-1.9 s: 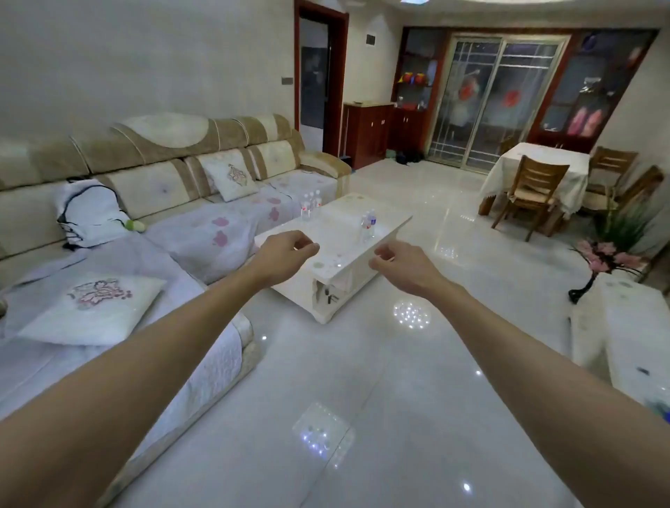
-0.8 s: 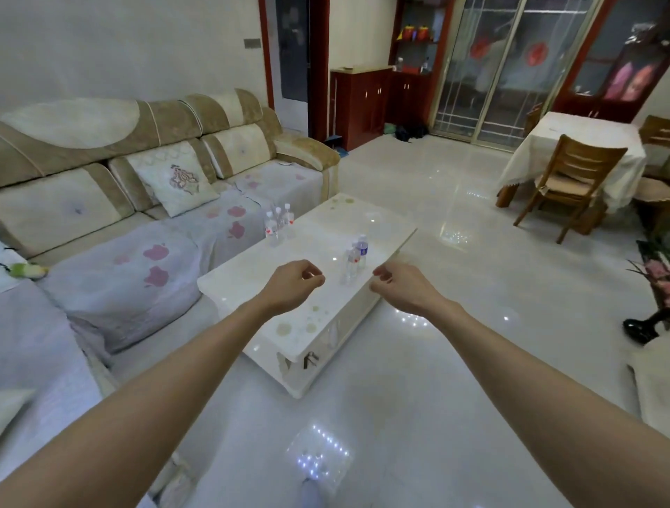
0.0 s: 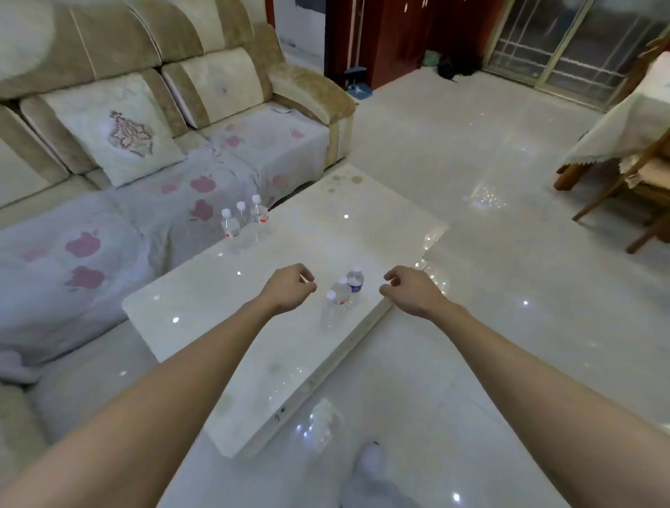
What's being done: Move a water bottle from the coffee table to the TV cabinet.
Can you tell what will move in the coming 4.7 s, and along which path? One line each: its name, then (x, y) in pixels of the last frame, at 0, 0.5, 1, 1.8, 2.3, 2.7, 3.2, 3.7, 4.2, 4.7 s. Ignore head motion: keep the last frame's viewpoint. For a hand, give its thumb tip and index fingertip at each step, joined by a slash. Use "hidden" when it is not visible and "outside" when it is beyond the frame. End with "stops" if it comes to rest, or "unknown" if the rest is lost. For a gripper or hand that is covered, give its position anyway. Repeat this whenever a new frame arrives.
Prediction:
clear unlabeled water bottle: (331, 309) (331, 309) (331, 309) (345, 310) (418, 302) (589, 350) outside outside outside outside
red-label water bottle: (342, 294) (342, 294) (342, 294) (360, 299) (451, 303) (623, 371) outside outside outside outside
left hand: (314, 284)/(312, 282) (328, 271)/(322, 264) (343, 296)/(332, 290) (350, 300)/(344, 295) (430, 302)/(430, 292) (617, 355)/(620, 344) outside outside outside outside
right hand: (382, 287)/(386, 278) (351, 274)/(346, 263) (350, 288)/(336, 276) (366, 288)/(360, 282) (469, 295)/(467, 289) (652, 370)/(656, 362) outside outside outside outside

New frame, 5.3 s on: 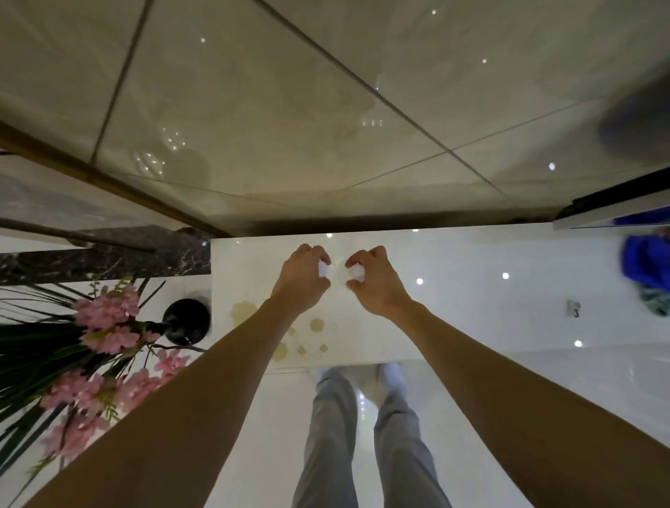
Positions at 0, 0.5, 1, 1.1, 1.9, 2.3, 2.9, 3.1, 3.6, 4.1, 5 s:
left hand: (328, 272)/(325, 257) (331, 293)/(325, 261) (306, 362)/(287, 336) (298, 429)/(276, 401) outside outside outside outside outside outside outside
right hand: (346, 276)/(349, 261) (353, 285)/(355, 257) (341, 352)/(330, 314) (332, 402)/(315, 358) outside outside outside outside outside outside outside

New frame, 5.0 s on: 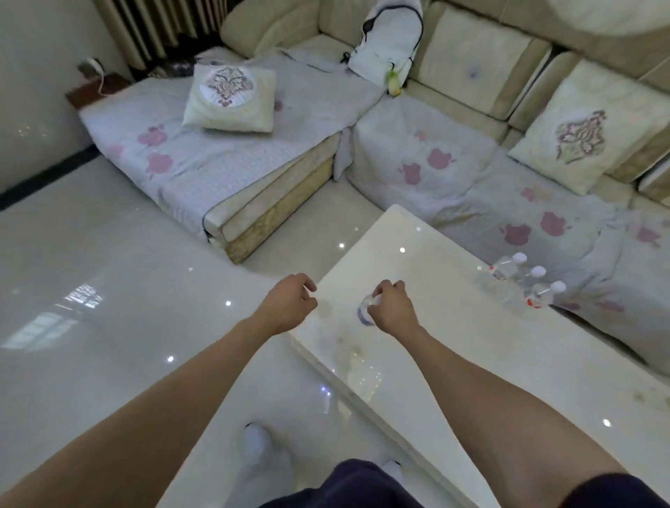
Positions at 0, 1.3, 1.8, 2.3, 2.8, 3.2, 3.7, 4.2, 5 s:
blue-label water bottle: (370, 310) (343, 128) (415, 148) (479, 170) (490, 211) (480, 223) (465, 212) (346, 194) (164, 270)
red-label water bottle: (504, 269) (504, 269) (504, 269) (504, 269) (504, 269) (507, 263) (488, 235) (389, 212) (216, 304)
left hand: (313, 298)/(314, 290) (324, 94)/(321, 96) (417, 105)/(419, 107) (494, 138)/(493, 143) (520, 228)/(532, 246) (519, 250)/(517, 259) (502, 225)/(498, 233) (395, 200)/(392, 211) (201, 302)/(195, 319)
right hand: (378, 306)/(378, 296) (349, 115)/(355, 115) (421, 131)/(431, 136) (485, 157)/(491, 166) (496, 203)/(498, 212) (484, 216)/(484, 225) (464, 207)/(464, 215) (339, 189)/(338, 199) (158, 279)/(153, 291)

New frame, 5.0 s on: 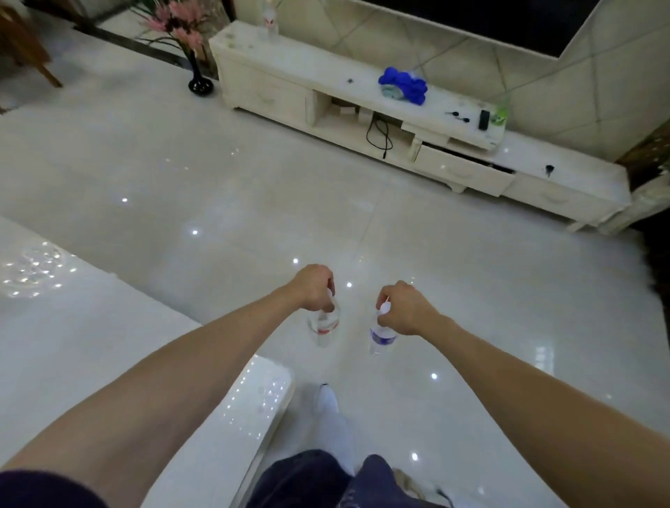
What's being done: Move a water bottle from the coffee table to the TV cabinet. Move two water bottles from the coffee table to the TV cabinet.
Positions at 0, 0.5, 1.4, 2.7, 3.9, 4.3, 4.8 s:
blue-label water bottle: (383, 331) (341, 191) (280, 43) (264, 27) (268, 31) (268, 31) hidden
red-label water bottle: (325, 322) (307, 167) (248, 10) outside outside hidden hidden
left hand: (331, 308)/(331, 295) (307, 158)/(308, 151) (248, 5)/(249, 4) outside outside outside outside
right hand: (380, 317)/(379, 308) (343, 160)/(340, 158) (272, 7)/(276, 8) outside/(261, 0) outside outside outside

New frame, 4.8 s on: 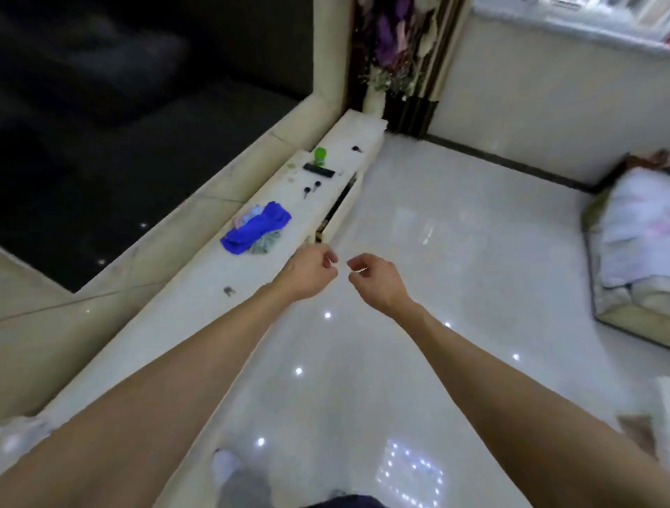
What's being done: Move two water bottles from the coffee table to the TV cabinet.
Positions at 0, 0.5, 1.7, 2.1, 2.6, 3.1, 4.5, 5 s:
left hand: (334, 267)/(334, 260) (537, 208)/(536, 206) outside outside outside outside outside outside
right hand: (353, 275)/(349, 265) (567, 218)/(560, 209) outside outside outside outside outside outside

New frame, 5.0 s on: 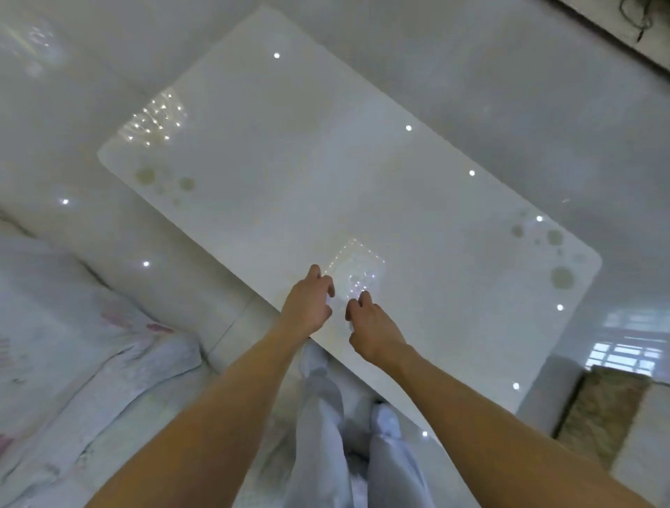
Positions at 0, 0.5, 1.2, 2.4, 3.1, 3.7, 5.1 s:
clear unlabeled water bottle: (354, 312) (453, 345) outside outside outside outside outside
red-label water bottle: (326, 299) (407, 317) outside outside outside outside outside
left hand: (325, 306)/(329, 292) (415, 340)/(418, 325) outside outside outside outside outside
right hand: (360, 331)/(353, 314) (465, 365)/(470, 344) outside outside outside outside outside

